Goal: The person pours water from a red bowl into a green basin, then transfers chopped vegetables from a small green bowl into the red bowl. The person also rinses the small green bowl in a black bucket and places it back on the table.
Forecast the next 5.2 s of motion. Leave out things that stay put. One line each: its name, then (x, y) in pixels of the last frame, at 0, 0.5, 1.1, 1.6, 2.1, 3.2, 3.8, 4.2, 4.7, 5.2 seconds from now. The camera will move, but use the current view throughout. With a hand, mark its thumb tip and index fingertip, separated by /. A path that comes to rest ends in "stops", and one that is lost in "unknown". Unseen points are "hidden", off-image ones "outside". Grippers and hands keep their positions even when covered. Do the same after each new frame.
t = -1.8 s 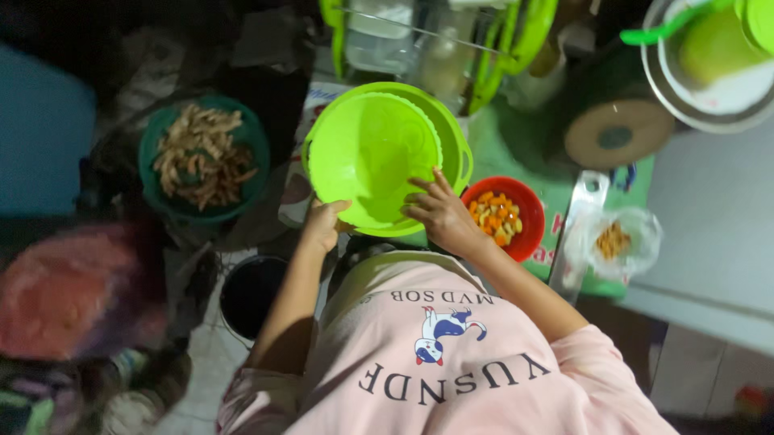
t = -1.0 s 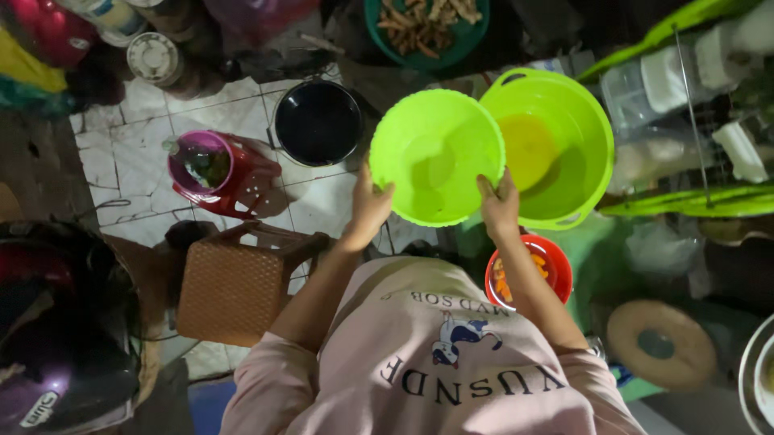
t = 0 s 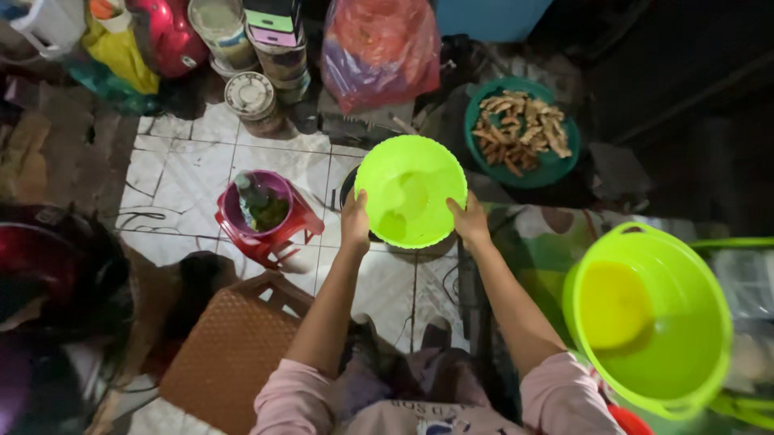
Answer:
small green bowl with scalloped rim: (410, 191) (404, 196) (411, 189) (402, 195) (402, 202) (410, 193) (414, 199) (411, 195) (409, 197) (393, 190)
left hand: (363, 193)/(365, 184) (357, 188)/(361, 184) (367, 188)/(371, 190) (369, 194)/(371, 197) (370, 195)/(370, 198) (388, 198)/(384, 191) (389, 197)/(390, 192) (388, 195)/(387, 188) (386, 197)/(384, 190) (371, 208)/(374, 199)
right hand: (448, 199)/(453, 189) (430, 209)/(435, 199) (436, 204)/(442, 186) (426, 204)/(428, 187) (428, 209)/(434, 195) (393, 217)/(391, 212) (400, 198)/(393, 189) (405, 225)/(405, 223) (418, 211)/(417, 207) (422, 205)/(427, 203)

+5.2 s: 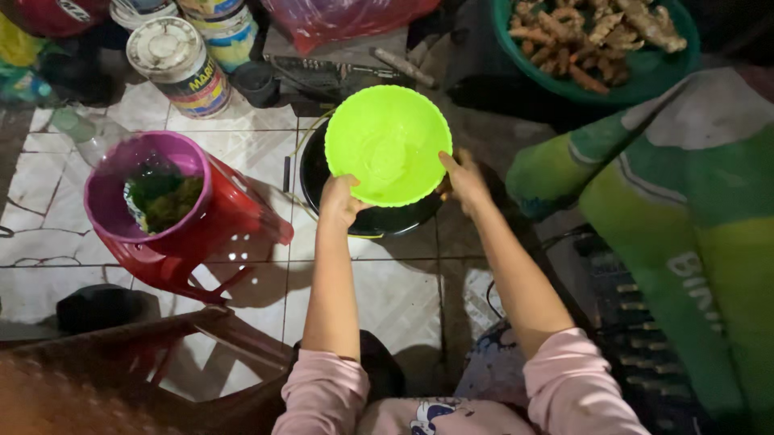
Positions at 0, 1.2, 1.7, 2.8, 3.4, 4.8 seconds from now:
small green bowl with scalloped rim: (388, 145) (383, 177) (389, 163) (533, 155) outside outside
left hand: (359, 180)/(362, 165) (377, 204)/(375, 203) (367, 175)/(380, 158) (455, 244)/(423, 152) outside outside
right hand: (440, 159)/(446, 154) (426, 185)/(422, 174) (431, 185)/(427, 174) (700, 189)/outside (757, 386)/(746, 364) outside

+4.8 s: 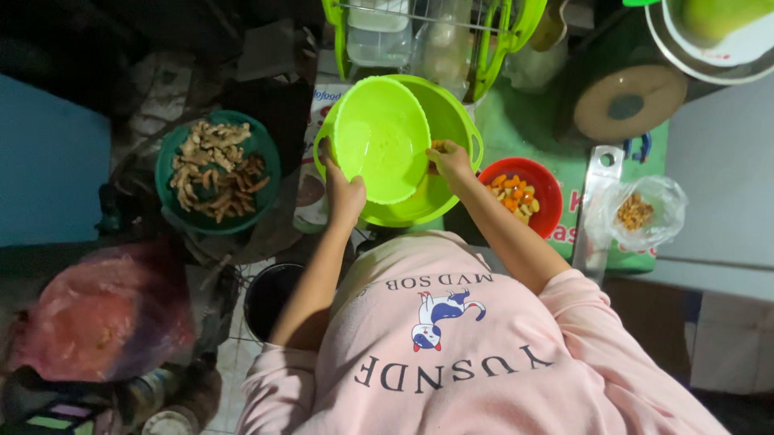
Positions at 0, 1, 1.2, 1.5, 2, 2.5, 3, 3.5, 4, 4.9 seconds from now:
small green bowl with scalloped rim: (381, 140) (413, 138) (422, 140) (436, 146) (430, 139) (426, 137) (421, 139) (403, 137) (402, 143) (550, 96)
left hand: (354, 180)/(326, 141) (389, 176)/(396, 128) (391, 182)/(411, 138) (394, 180)/(426, 149) (393, 174)/(417, 142) (393, 173)/(415, 139) (400, 173)/(414, 140) (372, 177)/(371, 134) (357, 157)/(344, 147) (471, 194)/(475, 180)
right hand: (427, 149)/(427, 148) (418, 160)/(420, 161) (419, 159)/(417, 155) (435, 141)/(425, 137) (440, 166)/(430, 152) (434, 182)/(428, 167) (435, 168)/(428, 158) (415, 165)/(429, 148) (451, 162)/(449, 154) (576, 126)/(579, 128)

